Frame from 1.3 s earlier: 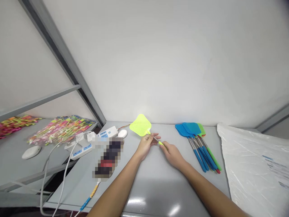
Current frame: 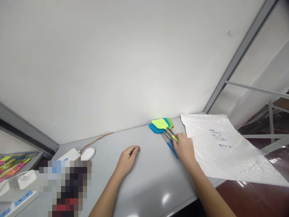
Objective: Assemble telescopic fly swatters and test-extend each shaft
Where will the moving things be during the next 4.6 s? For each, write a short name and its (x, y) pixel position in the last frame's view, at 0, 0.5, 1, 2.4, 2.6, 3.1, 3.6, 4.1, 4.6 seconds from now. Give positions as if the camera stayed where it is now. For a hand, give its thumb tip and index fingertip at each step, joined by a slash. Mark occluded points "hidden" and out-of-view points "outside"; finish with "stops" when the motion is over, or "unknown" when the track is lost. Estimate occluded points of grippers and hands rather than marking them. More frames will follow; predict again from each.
neon yellow telescopic fly swatter: (168, 130) (161, 131) (150, 138) (120, 145) (113, 144) (103, 151) (86, 140) (78, 155) (93, 140)
left hand: (138, 149)/(141, 150) (139, 148)/(141, 148) (150, 134)/(155, 137) (135, 149)/(144, 151) (125, 147)/(134, 150) (93, 147)/(105, 151) (120, 151)/(129, 155) (63, 146)/(75, 152) (104, 141)/(115, 142)
right hand: (175, 138)/(175, 139) (170, 140)/(169, 139) (162, 149)/(162, 147) (160, 160)/(161, 162) (153, 159)/(155, 163) (150, 166)/(155, 170) (144, 161)/(147, 165) (165, 174)/(171, 179) (166, 157)/(169, 159)

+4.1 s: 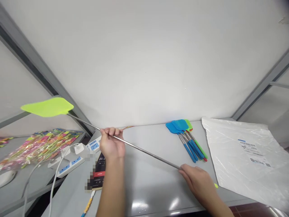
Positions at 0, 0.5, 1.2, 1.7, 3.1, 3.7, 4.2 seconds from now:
neon yellow telescopic fly swatter: (113, 136) (123, 127) (107, 123) (130, 140) (128, 127) (129, 116) (131, 113)
left hand: (104, 127)/(111, 133) (131, 129)/(139, 131) (127, 128)/(136, 131) (148, 146)/(152, 146) (164, 139)/(166, 140) (173, 144)/(173, 146) (144, 125)/(150, 126)
right hand: (180, 170)/(185, 177) (183, 155)/(185, 157) (186, 155)/(190, 158) (210, 165)/(208, 159) (205, 159)/(201, 154) (181, 155)/(178, 153) (174, 160)/(173, 160)

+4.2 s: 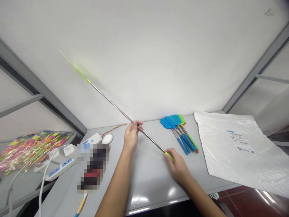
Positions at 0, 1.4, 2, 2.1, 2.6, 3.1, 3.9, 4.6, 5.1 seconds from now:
neon yellow telescopic fly swatter: (121, 112) (139, 127) (143, 136) (153, 137) (154, 143) (157, 142) (176, 128) (181, 124) (182, 127)
left hand: (135, 122)/(142, 124) (133, 127)/(141, 126) (139, 130)/(145, 134) (154, 135)/(161, 138) (134, 130)/(139, 127) (150, 132)/(150, 129) (166, 143)/(168, 143) (163, 141)/(165, 145) (161, 140)/(163, 141)
right hand: (167, 156)/(166, 155) (169, 155)/(169, 160) (169, 156)/(170, 161) (170, 155)/(171, 160) (169, 155)/(169, 161) (168, 154)/(168, 159) (184, 150)/(182, 145) (187, 133)/(188, 138) (176, 159)/(172, 153)

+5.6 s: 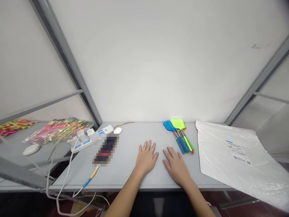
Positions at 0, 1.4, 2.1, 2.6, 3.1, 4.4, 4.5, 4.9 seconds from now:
neon yellow telescopic fly swatter: (182, 130) (148, 147) (147, 146) (148, 147) (148, 134) stops
bunch of blue, green and red fly swatters: (178, 134) (146, 156) (146, 156) (146, 156) (146, 141) stops
left hand: (158, 153)/(156, 144) (166, 162)/(161, 148) (161, 157)/(158, 150) (161, 157)/(158, 149) (158, 140)/(156, 135) (159, 136)/(160, 129) (158, 135)/(159, 129) (158, 135)/(156, 128)

